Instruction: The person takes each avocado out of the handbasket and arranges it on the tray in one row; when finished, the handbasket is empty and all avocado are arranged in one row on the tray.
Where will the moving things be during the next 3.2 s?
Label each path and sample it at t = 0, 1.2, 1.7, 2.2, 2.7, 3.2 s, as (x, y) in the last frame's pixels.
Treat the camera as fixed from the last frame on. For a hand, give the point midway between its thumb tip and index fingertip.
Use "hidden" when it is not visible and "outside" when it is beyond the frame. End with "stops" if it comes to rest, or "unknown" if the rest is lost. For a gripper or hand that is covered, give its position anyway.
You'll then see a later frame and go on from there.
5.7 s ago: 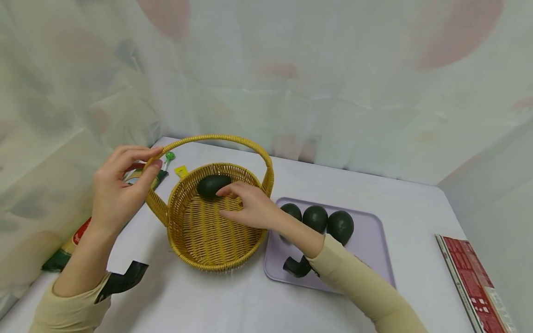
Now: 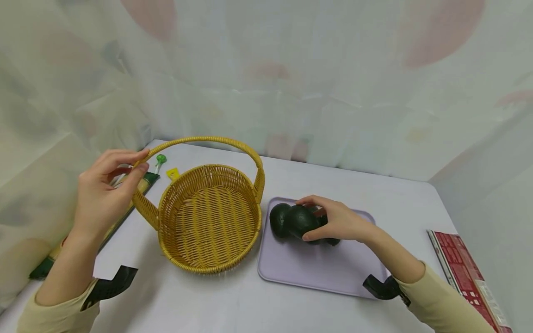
dark green avocado: (301, 222) (357, 227) (363, 228) (361, 230) (359, 231) hidden
right hand: (293, 222) (350, 222) (359, 222) (356, 226) (355, 225) unknown

